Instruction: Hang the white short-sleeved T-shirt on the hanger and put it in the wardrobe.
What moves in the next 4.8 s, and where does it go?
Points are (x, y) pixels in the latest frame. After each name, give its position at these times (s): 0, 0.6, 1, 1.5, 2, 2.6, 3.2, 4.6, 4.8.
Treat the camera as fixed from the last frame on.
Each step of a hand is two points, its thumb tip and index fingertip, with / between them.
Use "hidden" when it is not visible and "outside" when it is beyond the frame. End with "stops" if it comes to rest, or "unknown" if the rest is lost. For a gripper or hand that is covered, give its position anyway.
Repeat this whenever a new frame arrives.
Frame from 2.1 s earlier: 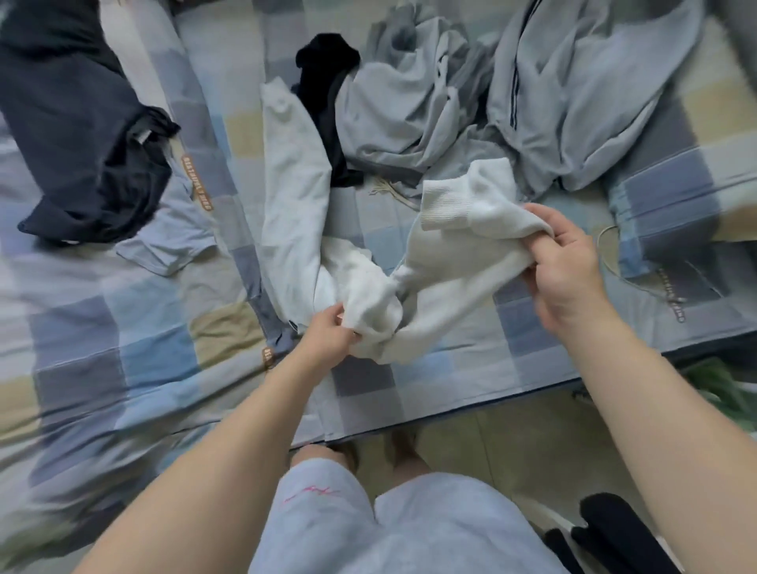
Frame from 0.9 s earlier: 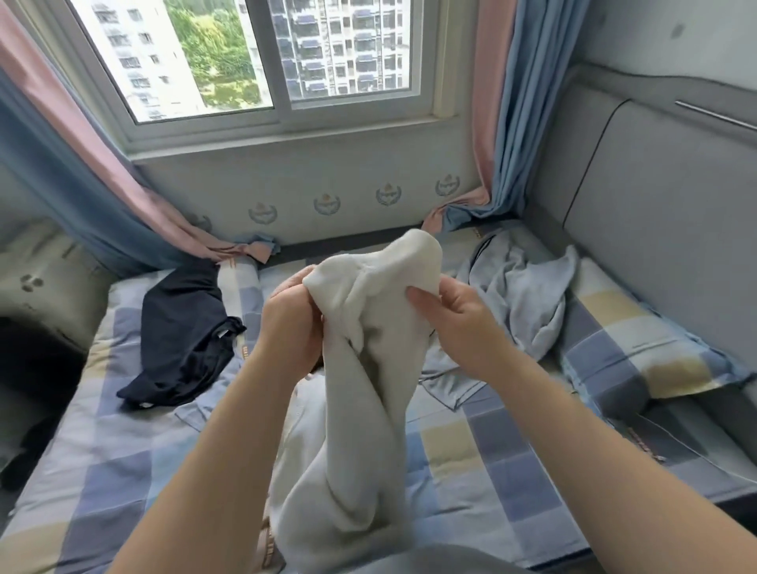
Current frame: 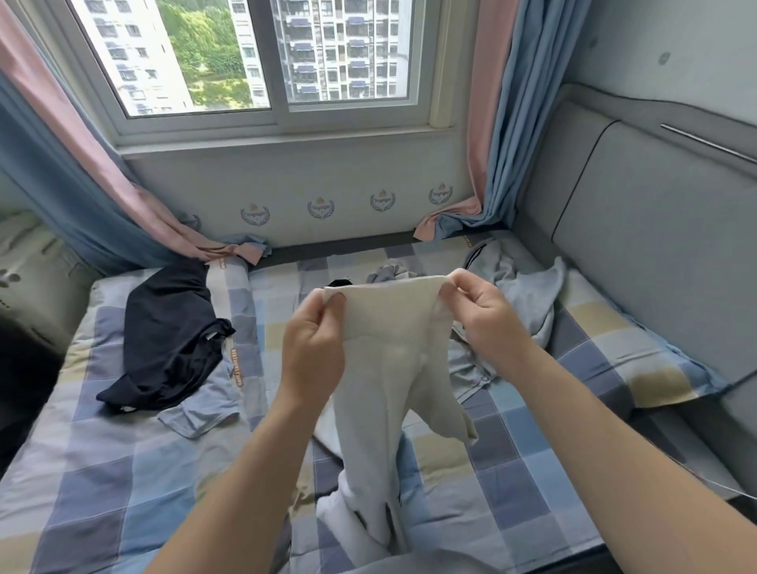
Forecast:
white shirt with black print: (381, 396) (423, 403) (383, 362) (414, 146) (406, 198) (387, 332) (390, 460) (408, 439) (383, 448)
left hand: (340, 292)/(361, 308) (368, 374)/(369, 373) (380, 226)/(380, 224) (371, 112)/(365, 104) (401, 15)/(373, 28) (342, 286)/(330, 299) (408, 358)/(407, 336) (387, 375)/(386, 404) (376, 335)/(393, 353)
right hand: (442, 282)/(443, 306) (467, 253)/(474, 276) (420, 284)/(433, 289) outside (449, 112)/(422, 43) (469, 189)/(463, 190) (373, 429)/(381, 390) (444, 347)/(454, 330) (376, 452)/(402, 424)

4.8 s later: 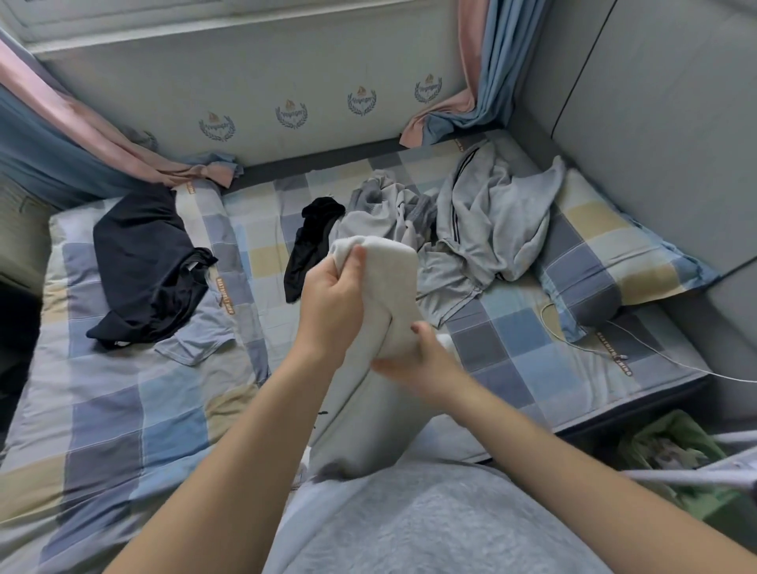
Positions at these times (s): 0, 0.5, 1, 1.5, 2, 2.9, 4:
white shirt with black print: (373, 361) (404, 359) (403, 349) (388, 340) (381, 348) (410, 338) (435, 366)
left hand: (357, 243)/(376, 262) (292, 268)/(309, 289) (361, 291)/(335, 279) (362, 289)/(376, 295) (330, 261)/(347, 258) (360, 291)/(375, 294) (379, 300)/(379, 302)
right hand: (366, 365)/(393, 336) (427, 322)/(446, 317) (470, 242)/(463, 238) (411, 251)/(410, 228) (428, 349)/(437, 359) (418, 318)/(413, 283) (441, 268)/(452, 267)

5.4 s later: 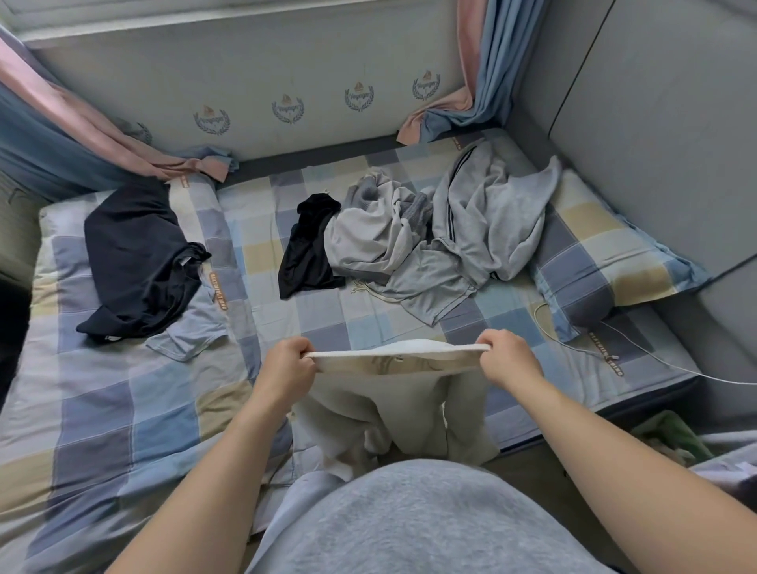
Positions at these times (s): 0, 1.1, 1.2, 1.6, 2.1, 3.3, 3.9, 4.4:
white shirt with black print: (396, 402) (402, 223) (420, 278) outside hidden hidden hidden hidden
left hand: (297, 366)/(311, 368) outside/(270, 16) outside/(327, 51) (526, 462)/(536, 513) unknown
right hand: (494, 355)/(475, 352) outside outside unknown

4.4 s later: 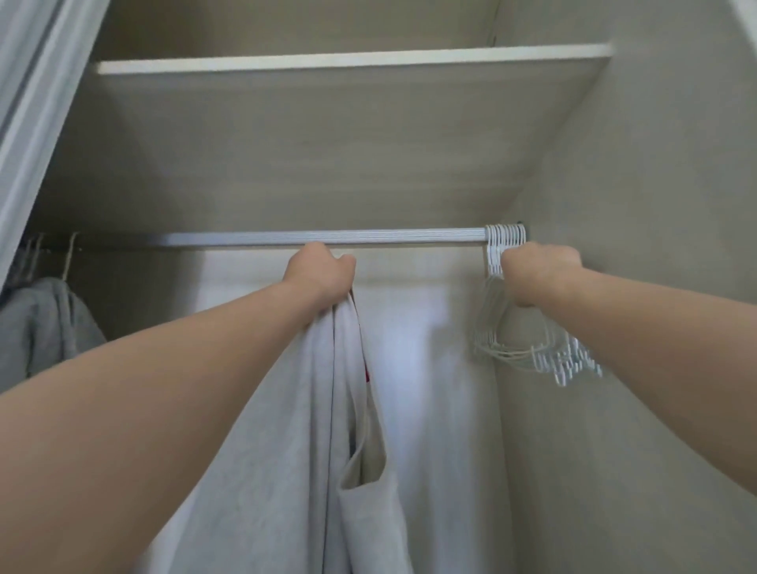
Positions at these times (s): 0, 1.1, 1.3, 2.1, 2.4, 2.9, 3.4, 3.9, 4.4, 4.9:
white shirt with black print: (307, 450) (290, 449) (277, 456) outside hidden hidden hidden hidden hidden hidden
white wire hanger: hidden (453, 319) (452, 371) (519, 447) hidden hidden hidden hidden hidden hidden
left hand: (341, 255)/(334, 272) (322, 262)/(309, 281) (309, 266)/(297, 285) (436, 245)/(454, 280) unknown
right hand: (523, 278)/(516, 268) (454, 298)/(459, 297) (441, 315)/(440, 315) (520, 340)/(502, 340) outside unknown

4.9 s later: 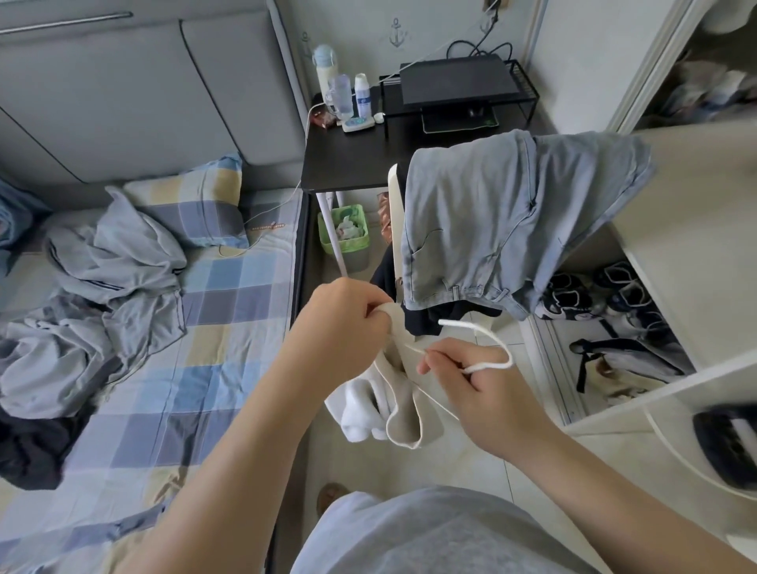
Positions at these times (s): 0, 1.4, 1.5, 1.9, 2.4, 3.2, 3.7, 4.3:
white shirt with black print: (381, 391) (393, 383) (386, 382) (376, 389) (364, 399) (370, 392) (401, 396) (423, 396)
white wire hanger: (438, 373) (431, 294) (424, 276) (412, 284) (397, 321) (357, 310) (453, 329) (461, 328)
left hand: (376, 312)/(400, 324) (382, 304)/(377, 323) (366, 300)/(365, 313) (359, 320)/(361, 307) (330, 331)/(337, 330) (296, 333)/(312, 328) (391, 334)/(391, 351) (305, 300)/(320, 309)
right hand: (436, 354)/(427, 377) (501, 284)/(489, 272) (481, 308)/(476, 286) (414, 349)/(431, 358) (439, 397)/(432, 372) (502, 327)/(499, 331) (436, 332)/(436, 343) (467, 334)/(496, 333)

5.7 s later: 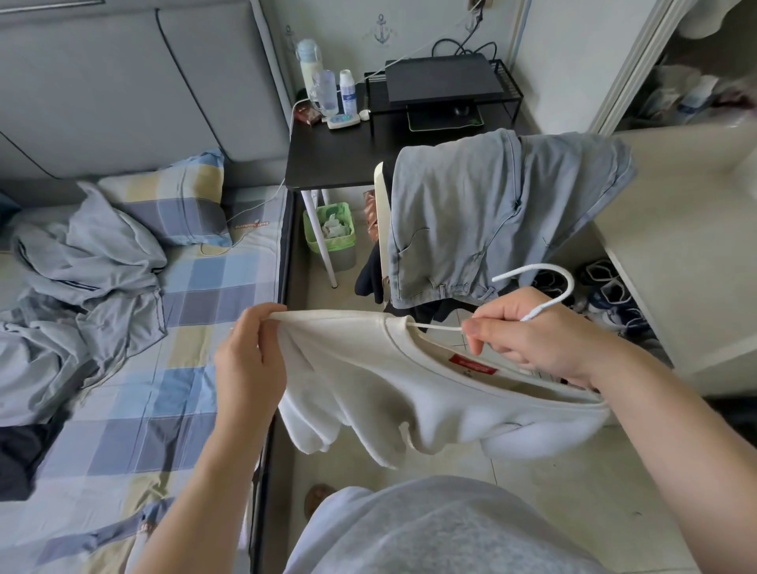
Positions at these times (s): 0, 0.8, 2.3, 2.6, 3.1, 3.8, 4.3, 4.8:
white shirt with black print: (408, 391) (369, 402) (360, 397) (364, 396) (379, 400) (382, 408) (383, 390) (369, 376)
white wire hanger: (455, 341) (416, 355) (357, 304) (349, 308) (364, 309) (377, 312) (385, 306) (359, 288)
left hand: (263, 323)/(283, 310) (223, 312)/(252, 298) (249, 323)/(263, 322) (249, 332)/(267, 333) (262, 324)/(279, 324) (277, 327)/(294, 328) (287, 326)/(304, 333) (253, 308)/(272, 312)
right hand: (460, 325)/(478, 357) (427, 341)/(442, 377) (494, 335)/(501, 342) (480, 320)/(479, 318) (470, 316)/(457, 317) (486, 307)/(479, 318) (446, 317)/(440, 318) (509, 330)/(498, 318)

